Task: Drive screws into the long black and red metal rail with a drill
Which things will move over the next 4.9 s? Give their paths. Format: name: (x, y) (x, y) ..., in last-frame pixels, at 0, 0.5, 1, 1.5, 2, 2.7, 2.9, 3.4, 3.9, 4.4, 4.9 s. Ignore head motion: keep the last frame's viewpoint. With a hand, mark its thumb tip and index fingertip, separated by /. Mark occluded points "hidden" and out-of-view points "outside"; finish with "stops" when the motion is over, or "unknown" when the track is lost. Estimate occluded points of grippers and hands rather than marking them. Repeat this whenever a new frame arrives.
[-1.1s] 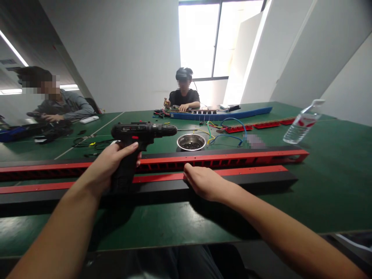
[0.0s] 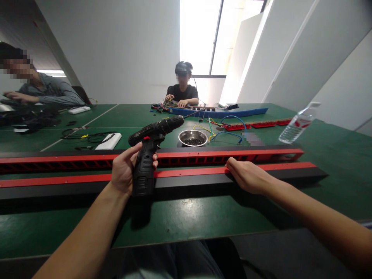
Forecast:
black cordless drill: (148, 151) (154, 151) (155, 153) (155, 154) (155, 156) (157, 155) stops
small dark screw: hidden hidden hidden (195, 148) (193, 147) (203, 148) (209, 138) (217, 134) stops
left hand: (142, 145)/(156, 149) (149, 146)/(161, 149) (152, 151)/(162, 153) (152, 151)/(164, 153) (154, 152)/(165, 155) (156, 153)/(164, 157) (163, 158)/(164, 157) (168, 162)/(165, 162) stops
right hand: (228, 170)/(230, 173) (231, 164)/(232, 166) (196, 136)/(194, 137) (194, 148)/(202, 152) (193, 153)/(197, 156) (202, 151)/(202, 151) (209, 140)/(208, 142) (219, 132)/(218, 135) (218, 132)/(218, 134) (217, 134)/(217, 137) (217, 133)/(217, 140)

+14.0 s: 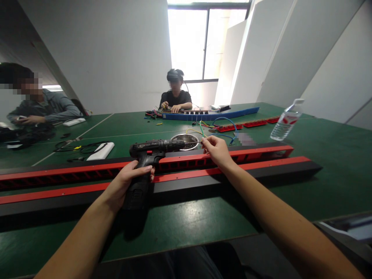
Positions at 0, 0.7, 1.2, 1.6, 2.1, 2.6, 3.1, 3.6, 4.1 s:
black cordless drill: (145, 162) (145, 161) (145, 162) (145, 161) (144, 158) (117, 140) (117, 140) (143, 125) (160, 122)
small dark screw: (202, 141) (202, 142) (202, 141) (202, 141) (201, 141) (182, 163) (175, 176) (176, 179) (178, 180)
left hand: (153, 168)/(153, 166) (154, 167)/(153, 166) (154, 168)/(153, 166) (154, 168)/(154, 166) (153, 164)/(152, 163) (120, 150)/(121, 138) (106, 151)/(117, 132) (140, 128)/(127, 121) (158, 138)/(144, 118)
right hand: (200, 138)/(203, 146) (201, 138)/(202, 145) (200, 138)/(203, 145) (201, 138)/(203, 146) (200, 138)/(202, 146) (183, 167)/(182, 167) (184, 188)/(174, 179) (184, 199)/(174, 174) (183, 199)/(178, 179)

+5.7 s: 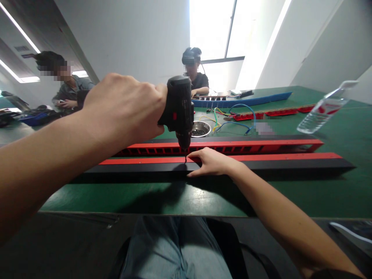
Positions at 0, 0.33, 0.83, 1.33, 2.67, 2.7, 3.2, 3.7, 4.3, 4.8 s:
black cordless drill: (174, 107) (172, 108) (149, 116) (141, 136) (146, 141) (146, 141) stops
long black and red metal rail: (192, 167) (192, 167) (194, 167) (230, 167) (227, 169) stops
small dark screw: hidden hidden hidden hidden hidden hidden hidden hidden (199, 123) (207, 133)
left hand: (167, 120)/(157, 103) (175, 127)/(159, 104) (148, 129)/(147, 120) (152, 136)/(149, 144) (152, 145)/(152, 146) stops
right hand: (189, 178)/(187, 163) (189, 178)/(188, 163) (193, 178)/(191, 163) (232, 175)/(224, 156) (205, 122)/(207, 128) (204, 123)/(206, 128) (195, 130)/(197, 128) unknown

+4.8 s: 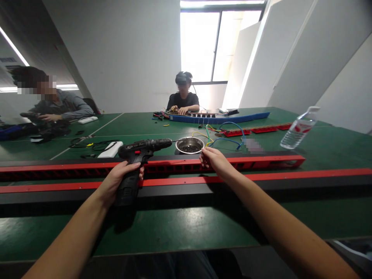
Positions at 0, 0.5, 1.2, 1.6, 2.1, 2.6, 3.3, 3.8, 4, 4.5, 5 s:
black cordless drill: (134, 161) (136, 168) stops
left hand: (143, 165)/(143, 165) (144, 172)/(145, 174) stops

